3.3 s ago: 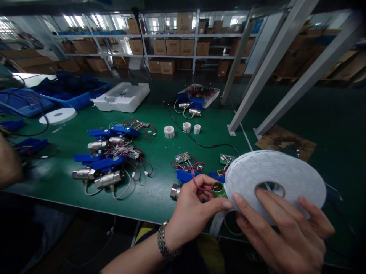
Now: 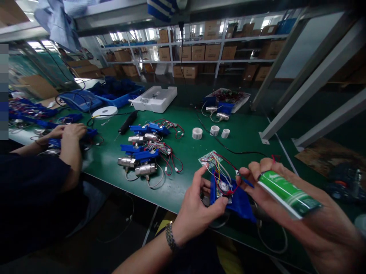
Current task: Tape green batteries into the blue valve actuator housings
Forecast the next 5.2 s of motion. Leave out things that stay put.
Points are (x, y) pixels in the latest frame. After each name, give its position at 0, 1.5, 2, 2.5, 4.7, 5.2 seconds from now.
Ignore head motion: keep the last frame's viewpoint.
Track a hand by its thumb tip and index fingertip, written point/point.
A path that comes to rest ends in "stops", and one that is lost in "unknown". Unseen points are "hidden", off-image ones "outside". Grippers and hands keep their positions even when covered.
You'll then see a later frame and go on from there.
green battery with red lead: (288, 194) hidden (268, 124) hidden hidden hidden
blue actuator housing with metal valve: (224, 193) (219, 193) (215, 190) (216, 192) hidden hidden
left hand: (227, 200)/(209, 166) (215, 191)/(201, 175) (209, 190)/(197, 175) (210, 196)/(197, 177) unknown

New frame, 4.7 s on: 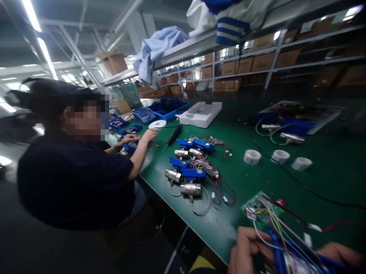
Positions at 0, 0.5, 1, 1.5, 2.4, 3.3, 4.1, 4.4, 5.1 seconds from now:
blue actuator housing with metal valve: hidden hidden (296, 246) (281, 228) stops

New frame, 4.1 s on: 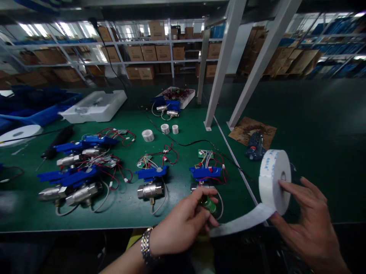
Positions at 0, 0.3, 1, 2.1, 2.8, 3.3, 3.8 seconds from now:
large white foam tape roll: (276, 183) (270, 191) (268, 188) (287, 181) (276, 175) stops
green battery with red lead: (209, 205) (214, 203) (215, 201) (212, 191) (222, 205) (265, 178) (306, 195)
blue actuator housing with metal valve: (205, 178) (205, 178) (205, 178) (205, 178) (205, 178) (207, 178) (194, 182)
left hand: (216, 217)/(220, 195) (225, 216)/(218, 198) (229, 217)/(221, 195) (215, 192)/(209, 173) (224, 208)/(209, 172) (208, 168)/(199, 172) (190, 185)/(182, 175)
right hand: (269, 205)/(276, 182) (257, 218)/(247, 208) (257, 217)/(233, 209) (269, 188)/(271, 177) (226, 196)/(228, 205) (257, 164)/(256, 165) (286, 162)/(281, 175)

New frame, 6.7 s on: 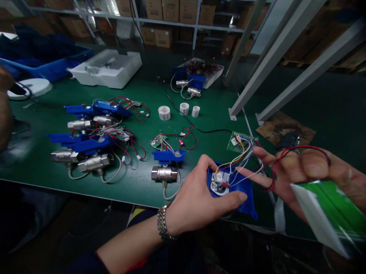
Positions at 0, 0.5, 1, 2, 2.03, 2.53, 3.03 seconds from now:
green battery with red lead: hidden (311, 197) (284, 201) (249, 206) (249, 206) (244, 198) (247, 196)
blue actuator housing with metal valve: (232, 190) (233, 196) (239, 200) (243, 206) (243, 206) (243, 206) (242, 201)
left hand: (247, 198)/(217, 176) (226, 179)/(217, 179) (232, 185)/(225, 183) (240, 185)/(232, 186) (240, 185)/(232, 186) (258, 193)/(234, 186) (254, 195)/(234, 187)

